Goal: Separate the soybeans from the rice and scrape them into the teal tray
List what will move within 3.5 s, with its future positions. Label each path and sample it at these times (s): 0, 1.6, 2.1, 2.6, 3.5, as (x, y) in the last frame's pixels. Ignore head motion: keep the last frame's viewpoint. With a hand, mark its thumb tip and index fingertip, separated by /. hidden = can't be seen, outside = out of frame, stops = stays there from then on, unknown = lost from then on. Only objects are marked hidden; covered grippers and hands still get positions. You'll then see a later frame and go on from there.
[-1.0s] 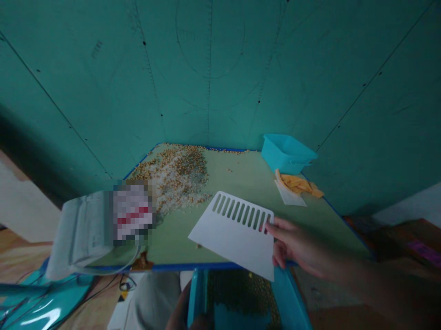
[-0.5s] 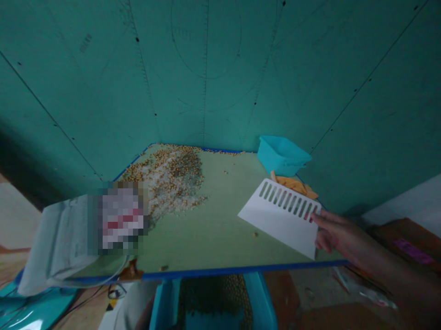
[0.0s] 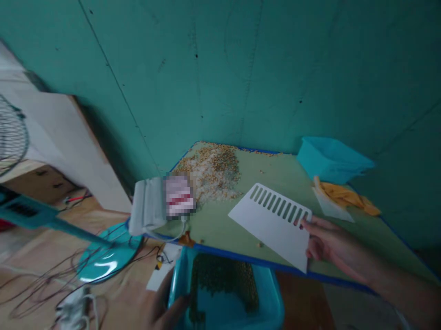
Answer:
white slotted plastic scraper: (274, 223) (267, 183) (266, 184) (268, 194) (265, 209)
teal tray with soybeans: (226, 291) hidden hidden hidden (232, 299)
right hand: (297, 223)/(298, 227) (284, 179)/(286, 182) (285, 185)/(286, 187) (287, 188)/(291, 195) (285, 199)/(290, 209)

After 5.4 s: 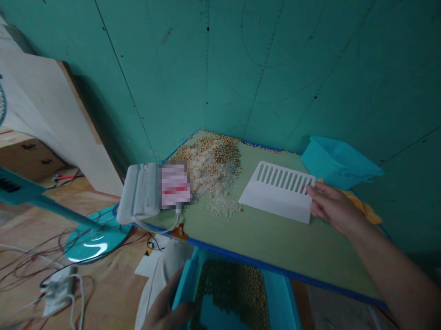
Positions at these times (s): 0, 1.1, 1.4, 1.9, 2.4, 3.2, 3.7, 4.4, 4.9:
white slotted plastic scraper: (280, 191) (283, 191) (283, 192) (282, 194) (280, 197) (281, 196) (296, 233) (297, 272) (297, 278)
teal tray with soybeans: hidden (232, 300) (234, 301) (236, 302) (235, 304) (240, 311) outside outside outside
right hand: (305, 186)/(308, 195) (309, 187)/(311, 195) (308, 188)/(309, 196) (307, 189)/(310, 198) (305, 191)/(309, 200) (316, 201)/(311, 205) (316, 237)/(321, 240) (324, 277)/(318, 265) (327, 280)/(318, 262)

